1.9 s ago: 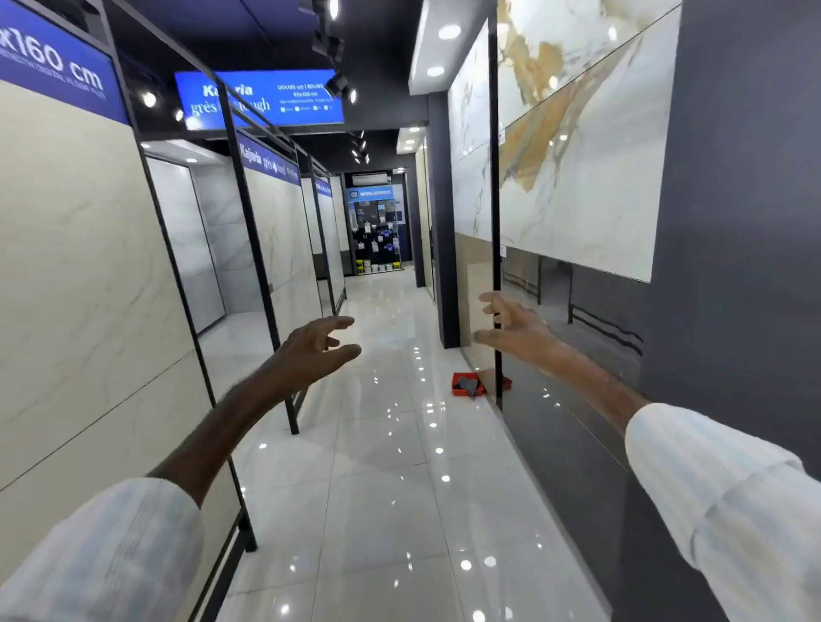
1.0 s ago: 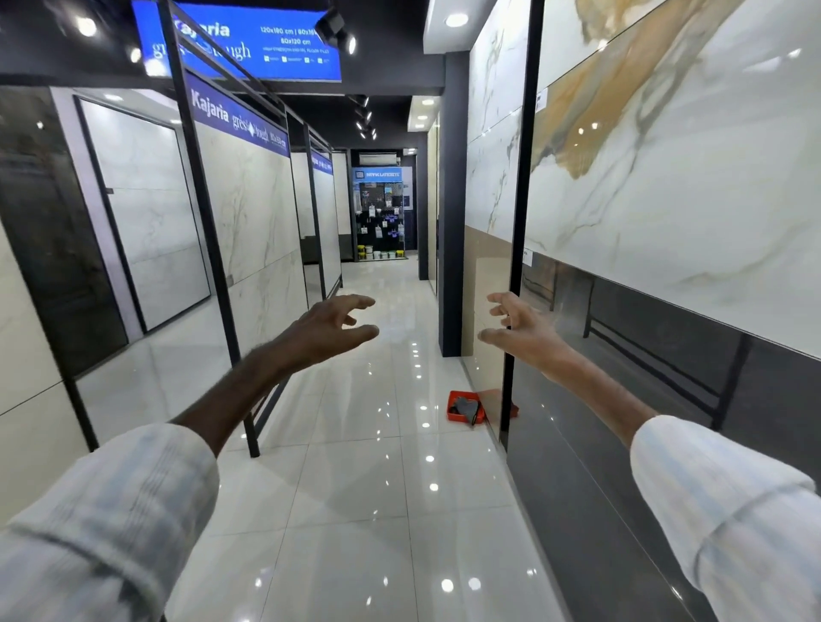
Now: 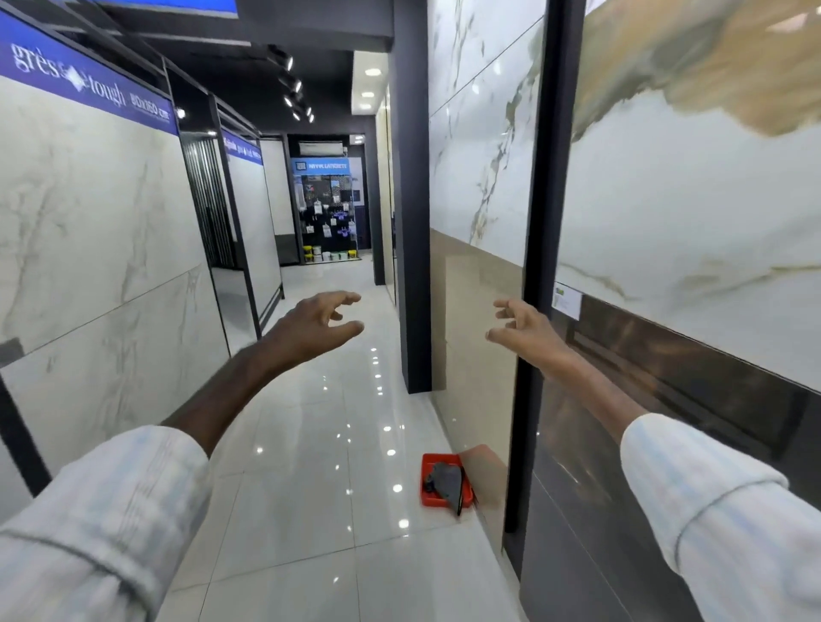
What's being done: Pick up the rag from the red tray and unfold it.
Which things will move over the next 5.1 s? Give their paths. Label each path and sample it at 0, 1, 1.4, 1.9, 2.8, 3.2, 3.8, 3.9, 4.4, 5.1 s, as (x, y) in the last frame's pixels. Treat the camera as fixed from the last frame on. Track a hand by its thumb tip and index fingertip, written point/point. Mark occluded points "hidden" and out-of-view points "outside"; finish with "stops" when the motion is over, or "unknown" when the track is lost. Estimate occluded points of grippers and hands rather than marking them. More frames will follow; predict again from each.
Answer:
grey and yellow rag: (446, 483) (446, 483) (446, 483) (446, 483) (406, 369) (371, 303) (313, 277) (299, 274) (241, 252) (248, 249)
left hand: (365, 323)/(361, 297) (400, 372)/(399, 370) (410, 399)/(408, 401) (419, 471)/(420, 471) (403, 359)/(406, 359) (358, 292)/(355, 295) (279, 264)/(281, 265) (267, 251)/(270, 252) (229, 203)/(232, 205) (204, 199)/(202, 201)
right hand: (479, 333)/(489, 305) (445, 380)/(447, 379) (442, 410)/(446, 412) (452, 482)/(457, 487) (410, 367)/(405, 363) (371, 289)/(368, 288) (311, 245)/(308, 240) (304, 244)/(300, 239) (266, 257)/(265, 266) (262, 227)/(256, 230)

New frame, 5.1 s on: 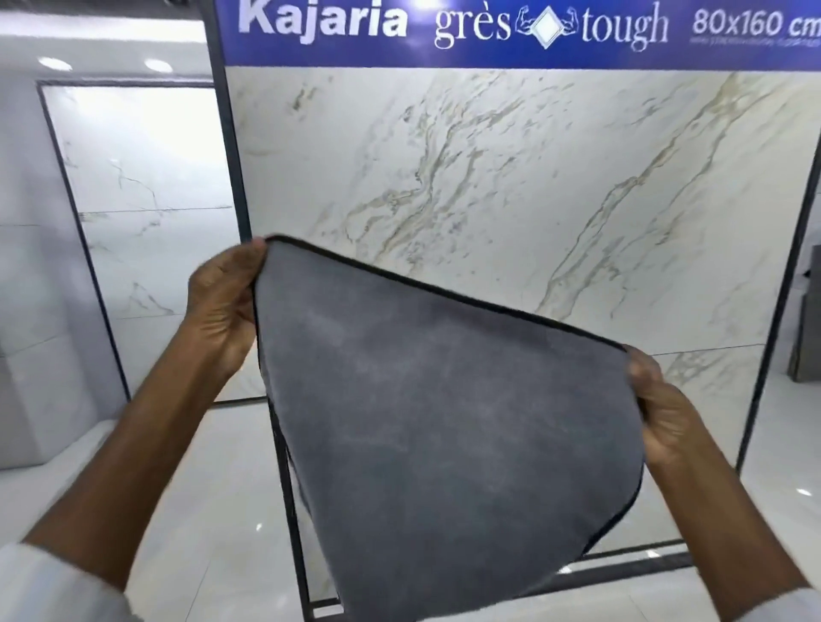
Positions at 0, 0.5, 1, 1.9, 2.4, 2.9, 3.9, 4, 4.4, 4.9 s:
grey and yellow rag: (443, 430) (415, 493) (424, 575) (412, 579) (378, 538) (431, 485) (407, 422) (390, 431) (435, 527) (417, 486)
left hand: (278, 249)/(276, 255) (379, 401)/(381, 399) (419, 411)/(422, 409) (419, 431)/(415, 407) (380, 399)/(372, 386) (335, 415)/(330, 416) (328, 294)/(327, 306) (322, 287)/(319, 301) (335, 427)/(382, 467) (361, 426)/(372, 428)
right hand: (603, 369)/(593, 368) (457, 407)/(460, 413) (429, 413)/(429, 418) (427, 409)/(422, 397) (454, 451)/(467, 427) (447, 386)/(462, 398) (450, 476)/(439, 434) (447, 502)/(433, 460) (458, 462)/(443, 438) (470, 446)/(463, 436)

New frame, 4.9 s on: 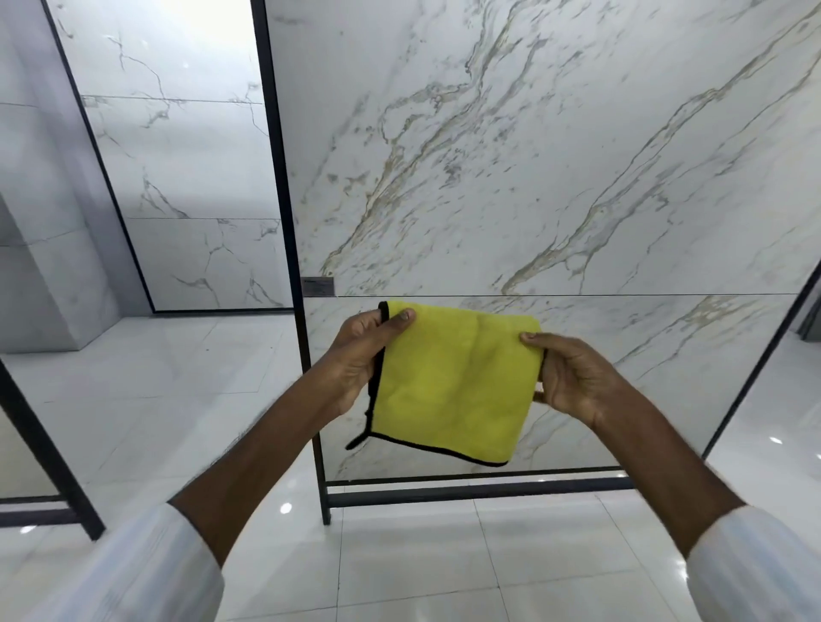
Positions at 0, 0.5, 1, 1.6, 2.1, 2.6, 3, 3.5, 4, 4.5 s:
grey and yellow rag: (455, 382) (461, 368) (464, 361) (467, 310) (468, 264) (470, 382) (462, 371) (483, 269) (469, 334) (483, 339)
left hand: (411, 318)/(418, 324) (407, 320)/(414, 322) (408, 314)/(406, 312) (407, 234)/(405, 239) (361, 155)/(382, 177) (401, 323)/(431, 352) (417, 321)/(417, 327) (369, 232)/(390, 220) (450, 252)/(465, 242) (478, 263)/(477, 261)
right hand: (513, 349)/(503, 342) (520, 317)/(516, 315) (524, 312)/(529, 307) (521, 309)/(522, 280) (530, 264)/(511, 261) (515, 351)/(506, 356) (506, 335)/(500, 331) (559, 257)/(557, 232) (514, 316)/(500, 271) (484, 325)/(482, 306)

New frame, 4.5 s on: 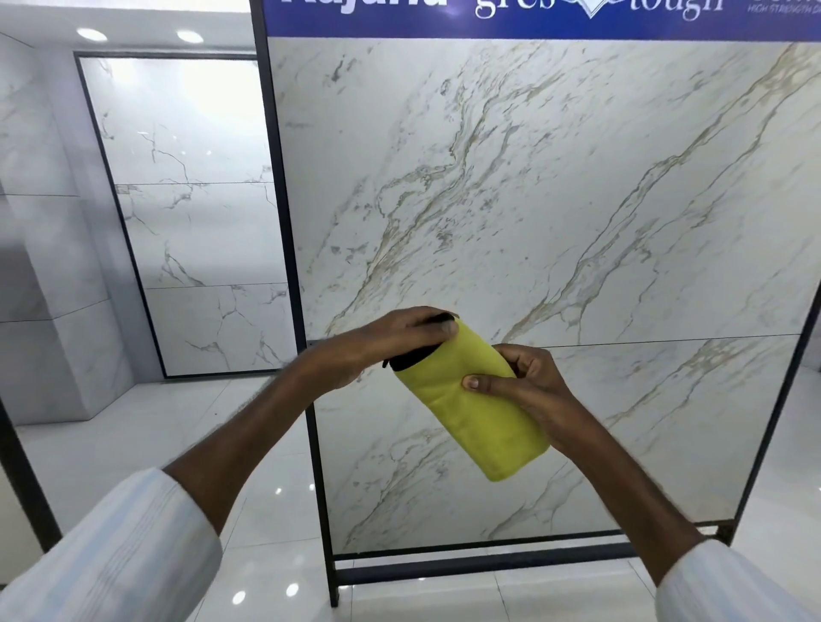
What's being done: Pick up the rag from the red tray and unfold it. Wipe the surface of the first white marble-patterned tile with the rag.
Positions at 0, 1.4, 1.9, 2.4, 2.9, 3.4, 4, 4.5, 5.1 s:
grey and yellow rag: (470, 400) (461, 353) (335, 271) (313, 194) (313, 146) (300, 153) (302, 142) (298, 116) (301, 155)
left hand: (458, 332)/(460, 327) (460, 293)/(427, 298) (312, 206)/(317, 203) (259, 179)/(263, 173) (272, 152)/(283, 154) (270, 152)/(286, 151) (274, 158)/(278, 150) (275, 157)/(275, 153) (275, 156)/(286, 153)
right hand: (470, 386)/(469, 368) (457, 340)/(475, 301) (331, 264)/(343, 248) (314, 188)/(323, 179) (325, 144)/(315, 127) (286, 158)/(291, 122) (284, 157)/(287, 122) (279, 110)/(283, 78) (284, 149)/(286, 120)

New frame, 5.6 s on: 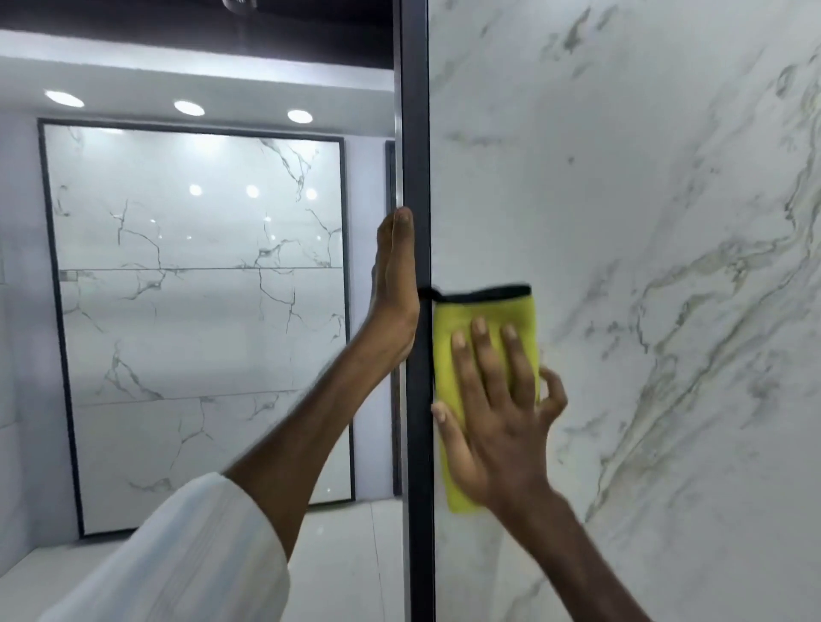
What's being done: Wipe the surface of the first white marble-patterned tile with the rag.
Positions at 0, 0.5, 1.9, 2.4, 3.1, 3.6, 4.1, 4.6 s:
grey and yellow rag: (485, 385) (484, 381) (565, 325) (557, 108) (580, 4) outside (612, 429) (608, 430)
left hand: (412, 198)/(408, 206) (412, 327)/(410, 321) (463, 347)/(430, 280) (479, 225)/(460, 155) (481, 221)/(458, 151) (512, 219)/(492, 140) (536, 329)/(512, 256) (531, 402)/(516, 330)
right hand: (441, 390)/(462, 330) (443, 413)/(466, 354) (520, 345)/(555, 288) (516, 111)/(546, 39) (547, 12)/outside outside (570, 425)/(581, 366) (567, 437)/(591, 381)

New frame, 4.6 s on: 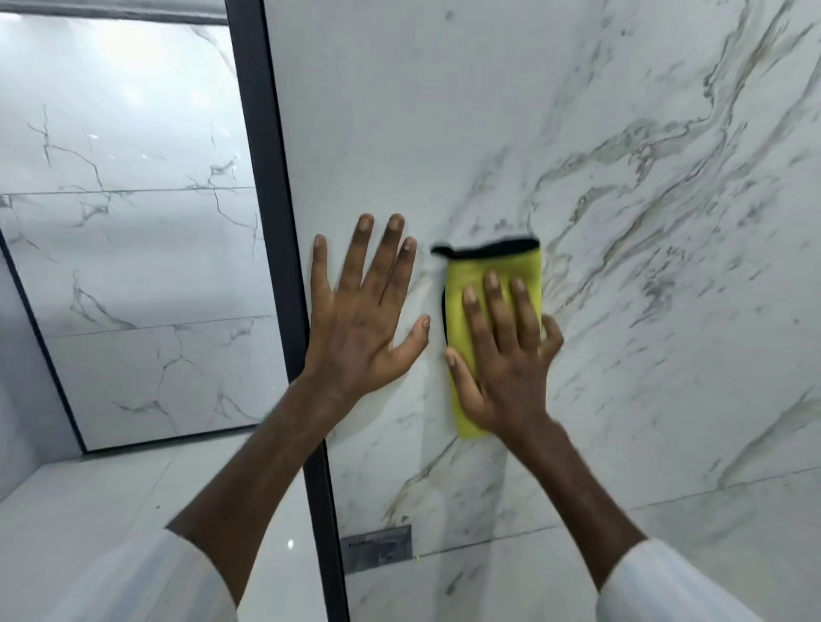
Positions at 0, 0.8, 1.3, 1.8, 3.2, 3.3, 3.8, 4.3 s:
grey and yellow rag: (491, 331) (499, 502) (563, 436) (591, 209) outside (668, 12) (667, 109) (659, 120)
left hand: (420, 306)/(400, 232) (422, 325)/(403, 256) (463, 355)/(449, 285) (459, 251)/(444, 178) (545, 136)/(539, 45) (546, 137)/(540, 45) (542, 135)/(533, 47) (540, 275)/(538, 214)
right hand: (454, 339)/(479, 284) (460, 510)/(476, 468) (516, 452)/(540, 410) (542, 219)/(577, 153) outside (627, 10)/outside (623, 119)/(661, 37) (607, 150)/(648, 79)

